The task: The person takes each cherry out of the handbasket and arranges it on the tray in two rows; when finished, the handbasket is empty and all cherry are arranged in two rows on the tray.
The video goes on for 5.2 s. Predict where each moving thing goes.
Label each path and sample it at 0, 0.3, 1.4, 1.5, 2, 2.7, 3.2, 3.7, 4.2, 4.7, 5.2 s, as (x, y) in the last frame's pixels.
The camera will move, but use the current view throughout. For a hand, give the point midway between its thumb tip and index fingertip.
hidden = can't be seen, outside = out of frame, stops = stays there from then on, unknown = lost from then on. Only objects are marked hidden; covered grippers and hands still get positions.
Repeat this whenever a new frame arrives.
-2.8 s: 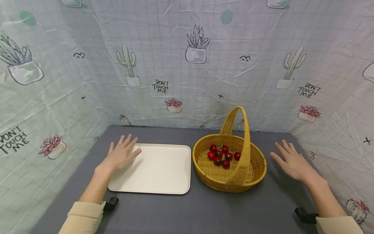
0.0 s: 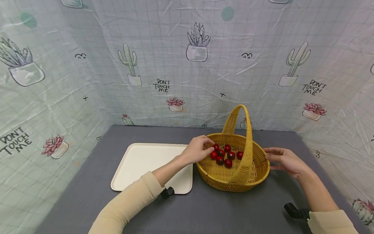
red cherry: (214, 155) (214, 155) (216, 156) (216, 155) (216, 153) (213, 147) (210, 146) (203, 148) (191, 149) (182, 152) (178, 156)
left hand: (213, 148) (214, 147) (216, 156) (217, 156) (217, 154) (216, 148) (212, 146) (204, 149) (193, 150) (182, 152) (179, 158)

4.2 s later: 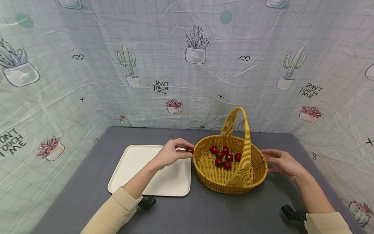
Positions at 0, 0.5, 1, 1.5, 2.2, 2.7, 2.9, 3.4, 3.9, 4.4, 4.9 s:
red cherry: (190, 151) (180, 153) (176, 157) stops
left hand: (191, 152) (181, 154) (177, 160) (178, 162) (178, 162) (177, 161) (176, 159) (183, 149) (199, 148) (215, 156) (219, 158)

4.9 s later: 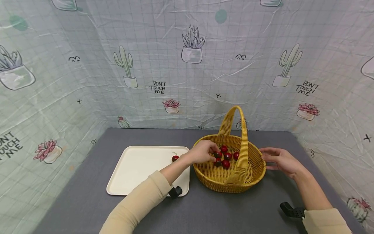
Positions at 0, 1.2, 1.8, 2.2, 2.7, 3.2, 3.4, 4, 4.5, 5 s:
red cherry: (217, 162) (217, 162) (217, 162) (216, 162) (215, 161) (214, 158) (212, 155) (206, 152) (196, 152) (183, 150)
left hand: (217, 157) (219, 164) (217, 164) (218, 165) (215, 164) (214, 161) (213, 159) (207, 155) (196, 155) (183, 153)

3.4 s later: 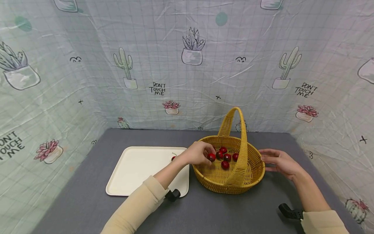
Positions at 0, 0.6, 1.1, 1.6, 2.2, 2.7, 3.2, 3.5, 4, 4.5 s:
red cherry: (212, 157) (206, 154) (195, 154) (183, 152) (169, 151) (164, 155) (161, 158) stops
left hand: (213, 160) (207, 157) (196, 157) (183, 154) (170, 152) (164, 157) (162, 161) stops

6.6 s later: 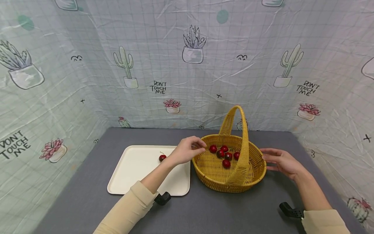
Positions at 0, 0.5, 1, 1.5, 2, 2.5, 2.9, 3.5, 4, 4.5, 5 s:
red cherry: (226, 164) (226, 164) (226, 164) (226, 164) (227, 163) (225, 162) (224, 162) (217, 156) (209, 153) (197, 155) (179, 152)
left hand: (204, 149) (216, 152) (223, 157) (229, 162) (228, 165) (226, 166) (224, 166) (219, 158) (211, 155) (198, 156) (180, 153)

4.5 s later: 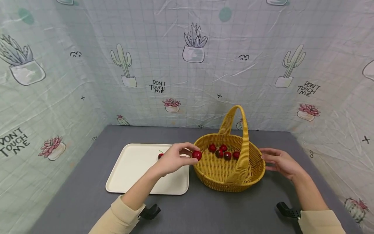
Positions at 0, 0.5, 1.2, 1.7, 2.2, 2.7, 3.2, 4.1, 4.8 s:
red cherry: (197, 155) (179, 152) (162, 151) (156, 153) (151, 154) (148, 155) stops
left hand: (197, 157) (179, 153) (162, 153) (156, 154) (151, 155) (148, 156) (147, 157) (147, 156) (146, 151)

